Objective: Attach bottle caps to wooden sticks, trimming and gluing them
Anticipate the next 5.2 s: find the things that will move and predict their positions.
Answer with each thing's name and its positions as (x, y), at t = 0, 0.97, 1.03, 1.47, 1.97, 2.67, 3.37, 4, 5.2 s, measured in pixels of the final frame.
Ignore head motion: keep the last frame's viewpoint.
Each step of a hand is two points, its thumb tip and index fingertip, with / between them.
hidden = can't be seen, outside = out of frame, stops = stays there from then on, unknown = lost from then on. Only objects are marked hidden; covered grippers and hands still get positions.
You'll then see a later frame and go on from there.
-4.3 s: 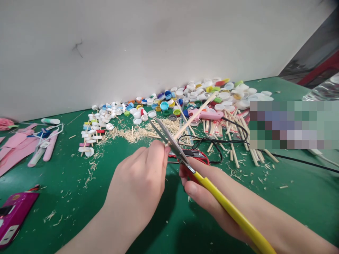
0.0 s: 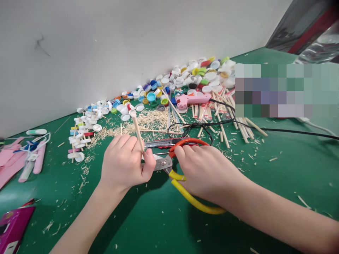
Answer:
scissors with red and yellow handles: (172, 166) (187, 149) (186, 150) (181, 161) (176, 157) (178, 154) (178, 154) (178, 152) hidden
long wooden stick: (138, 134) (173, 100) (176, 97) (174, 106) (151, 96) (169, 97) (170, 100) (170, 99) hidden
left hand: (149, 150)/(143, 156) (145, 147)/(140, 151) (145, 145)/(142, 149) (142, 143)/(150, 153) (126, 130)/(131, 138) (140, 137)/(144, 148) (144, 140)/(148, 148) (142, 141)/(147, 150) (144, 163)/(134, 140)
right hand: (176, 171)/(181, 159) (169, 157)/(189, 158) (168, 161)/(187, 161) (168, 202)/(165, 162) (173, 198)/(162, 160) (167, 176)/(166, 163) (166, 184)/(163, 165) (169, 182)/(165, 166) unknown

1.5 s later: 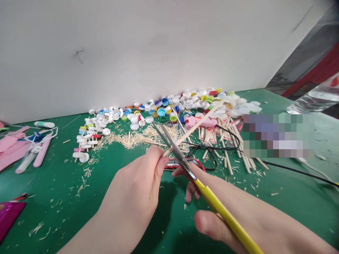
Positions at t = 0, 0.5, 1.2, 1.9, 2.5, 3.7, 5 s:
scissors with red and yellow handles: (195, 181) (190, 176) (191, 174) (189, 174) (189, 172) hidden (176, 185)
long wooden stick: (192, 130) (172, 117) (188, 121) (188, 124) (188, 123) hidden (157, 149)
left hand: (162, 158)/(166, 167) (146, 142)/(148, 150) (160, 152)/(160, 162) (163, 155)/(164, 163) (161, 155)/(162, 164) (168, 177)/(158, 154) (167, 170)/(152, 170)
right hand: (188, 218)/(175, 179) (197, 214)/(172, 176) (185, 193)/(175, 179) (181, 201)/(173, 181) (185, 199)/(174, 183) unknown

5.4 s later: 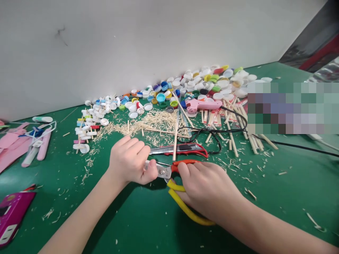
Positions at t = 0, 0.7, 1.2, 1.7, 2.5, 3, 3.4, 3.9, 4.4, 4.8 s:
scissors with red and yellow handles: (173, 175) (192, 151) (213, 129) (210, 132) (205, 131) (210, 133) stops
short wooden stick piece: hidden hidden hidden hidden hidden hidden hidden (181, 169) (175, 177) (174, 176)
dark green bottle cap: hidden (149, 166) (149, 166) (149, 166) (149, 166) (149, 166) (150, 168) (152, 171) (153, 174) (155, 179)
right hand: (173, 180)/(187, 177) (191, 157)/(205, 158) (214, 136)/(225, 132) (217, 131)/(221, 129) (200, 138)/(201, 140) (187, 152)/(183, 143) (180, 164)/(185, 168) (169, 175)/(178, 180) (163, 177)/(164, 182) (165, 178)/(164, 179)

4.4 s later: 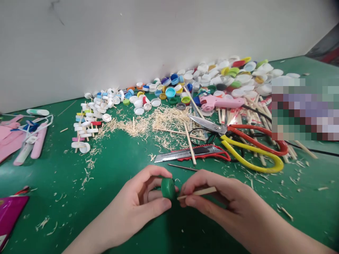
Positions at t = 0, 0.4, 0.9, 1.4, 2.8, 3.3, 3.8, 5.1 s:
short wooden stick piece: (197, 193) (200, 195) (192, 194) (178, 189) (175, 190) (176, 195) (176, 192) hidden
dark green bottle cap: (168, 188) (173, 197) (175, 194) (169, 190) (167, 191) (169, 197) stops
left hand: (171, 201)/(172, 178) (175, 208)/(178, 183) (177, 203)/(177, 179) (169, 198)/(174, 179) (169, 199)/(172, 181) (173, 202)/(174, 186) (175, 201)/(175, 184) (187, 198)/(167, 178)
right hand: (183, 194)/(182, 198) (187, 197)/(186, 199) (189, 198)/(190, 201) (194, 193)/(191, 206) (183, 194)/(185, 203) (194, 202)/(184, 210) (189, 198)/(181, 205) (177, 181)/(174, 179)

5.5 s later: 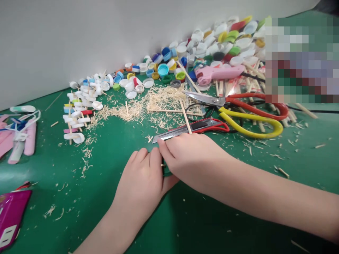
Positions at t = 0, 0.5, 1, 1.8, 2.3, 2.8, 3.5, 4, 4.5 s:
short wooden stick piece: hidden hidden hidden hidden hidden hidden (157, 178) (197, 121) hidden
dark green bottle cap: (166, 169) hidden hidden hidden hidden hidden (159, 171) (201, 122) (203, 95)
pink hot glue gun: (219, 73) (219, 73) (219, 73) (219, 73) (219, 73) (219, 73) (219, 73) (210, 74) (210, 76)
left hand: (177, 165)/(163, 152) (178, 166)/(162, 152) (182, 167)/(161, 159) (185, 170)/(162, 156) (182, 166)/(162, 157) (180, 165)/(161, 152) (165, 166)/(158, 161) (200, 129)/(209, 107) (204, 99)/(209, 84)
right hand: (171, 155)/(163, 150) (167, 149)/(161, 144) (163, 147)/(165, 149) (163, 147)/(165, 149) (166, 149)/(165, 147) (162, 145)/(167, 150) (278, 70)/(264, 70) (239, 72)/(228, 67) (227, 73)/(221, 70)

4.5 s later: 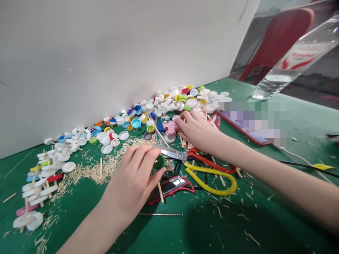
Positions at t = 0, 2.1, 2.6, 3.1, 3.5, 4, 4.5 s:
dark green bottle cap: (158, 163) (156, 129) stops
pink hot glue gun: (172, 127) (183, 123) stops
left hand: (160, 166)/(162, 153) (161, 132)/(156, 126) stops
right hand: (181, 130)/(178, 125) (186, 132)/(174, 126) (187, 133)/(170, 124) (186, 133)/(170, 124) unknown

